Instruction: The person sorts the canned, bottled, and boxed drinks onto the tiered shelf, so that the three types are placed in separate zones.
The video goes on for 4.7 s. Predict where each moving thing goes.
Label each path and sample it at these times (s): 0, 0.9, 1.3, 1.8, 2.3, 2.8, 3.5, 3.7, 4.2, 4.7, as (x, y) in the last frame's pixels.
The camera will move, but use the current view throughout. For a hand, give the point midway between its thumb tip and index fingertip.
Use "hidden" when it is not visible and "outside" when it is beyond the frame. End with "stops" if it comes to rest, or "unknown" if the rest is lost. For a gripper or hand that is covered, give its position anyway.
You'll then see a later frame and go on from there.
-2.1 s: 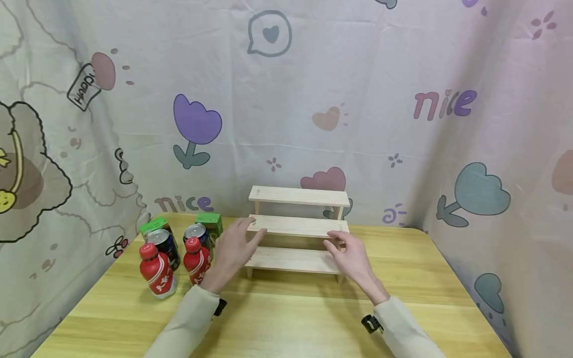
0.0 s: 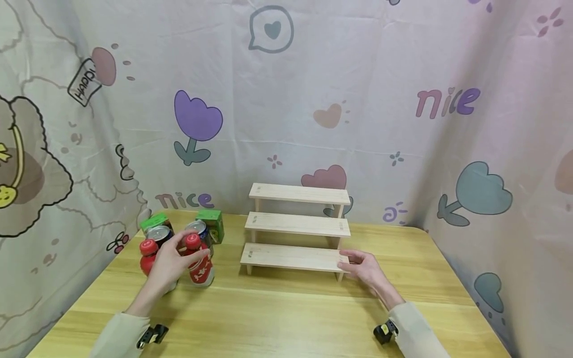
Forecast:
red and white bottle: (199, 262) (199, 261) (201, 259) (209, 239) (223, 222) (238, 208) (262, 187) (267, 183) (283, 174) (295, 172)
left hand: (195, 242) (192, 255) (193, 252) (202, 230) (214, 210) (231, 196) (256, 175) (262, 171) (278, 164) (292, 162)

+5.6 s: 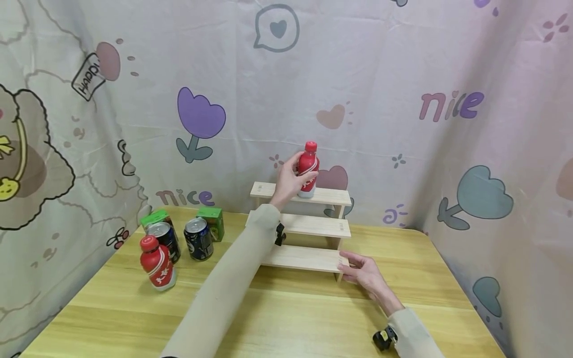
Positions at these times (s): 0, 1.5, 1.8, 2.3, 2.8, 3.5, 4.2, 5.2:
left hand: (306, 161) (307, 180) (307, 180) (307, 180) (307, 180) (307, 181) (291, 185) (266, 202)

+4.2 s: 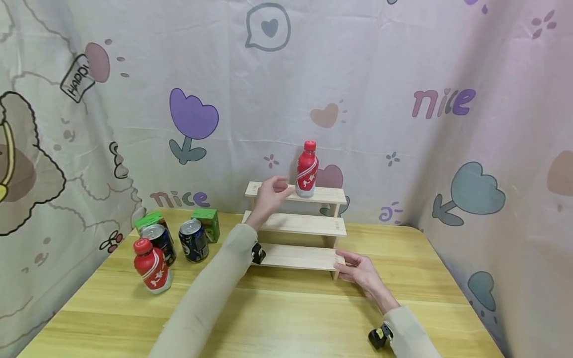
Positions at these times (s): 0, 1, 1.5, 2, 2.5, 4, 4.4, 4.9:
left hand: (285, 184) (260, 202) (239, 211) (213, 218) (180, 217) (143, 254) (142, 259) (142, 262)

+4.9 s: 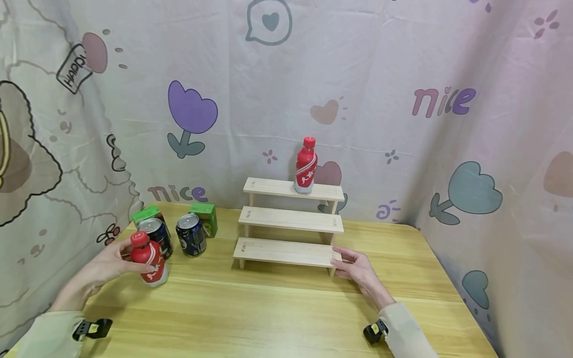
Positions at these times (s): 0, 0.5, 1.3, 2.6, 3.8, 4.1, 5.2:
red and white bottle: (149, 259) (151, 254) (169, 231) (213, 202) (238, 185) (242, 184) (270, 169)
left hand: (139, 257) (138, 249) (159, 224) (206, 190) (230, 175) (234, 173) (264, 161)

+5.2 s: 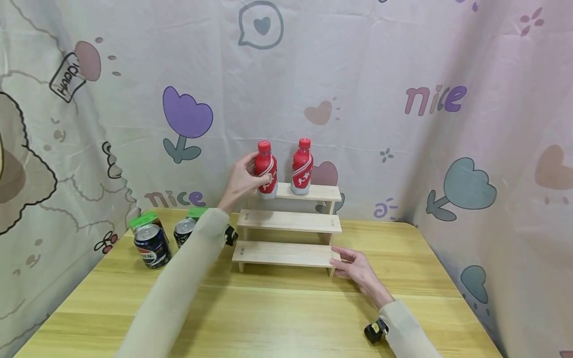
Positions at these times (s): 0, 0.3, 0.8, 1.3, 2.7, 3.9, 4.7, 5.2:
red and white bottle: (266, 171) (270, 168) (279, 167) stops
left hand: (260, 163) (265, 160) (273, 157) (275, 156) (264, 165) (223, 194) (196, 207) (186, 216)

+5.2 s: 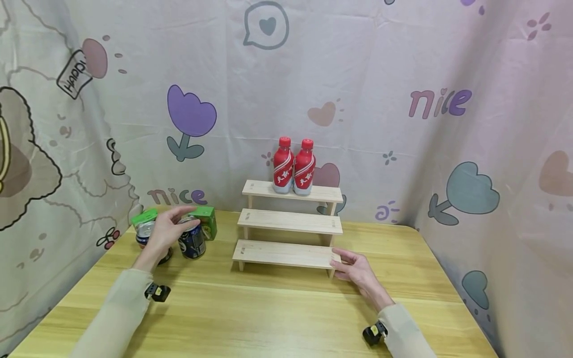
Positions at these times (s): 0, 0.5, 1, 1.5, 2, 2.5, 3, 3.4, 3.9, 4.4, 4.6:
dark blue Pepsi can: (192, 239) (190, 237) (190, 238) (191, 239) (197, 226) (210, 216) (227, 208) (242, 205) (256, 205) (269, 206) (273, 206)
left hand: (188, 214) (185, 223) (184, 228) (184, 231) (191, 217) (202, 205) (220, 199) (235, 197) (250, 196) (264, 198) (270, 198)

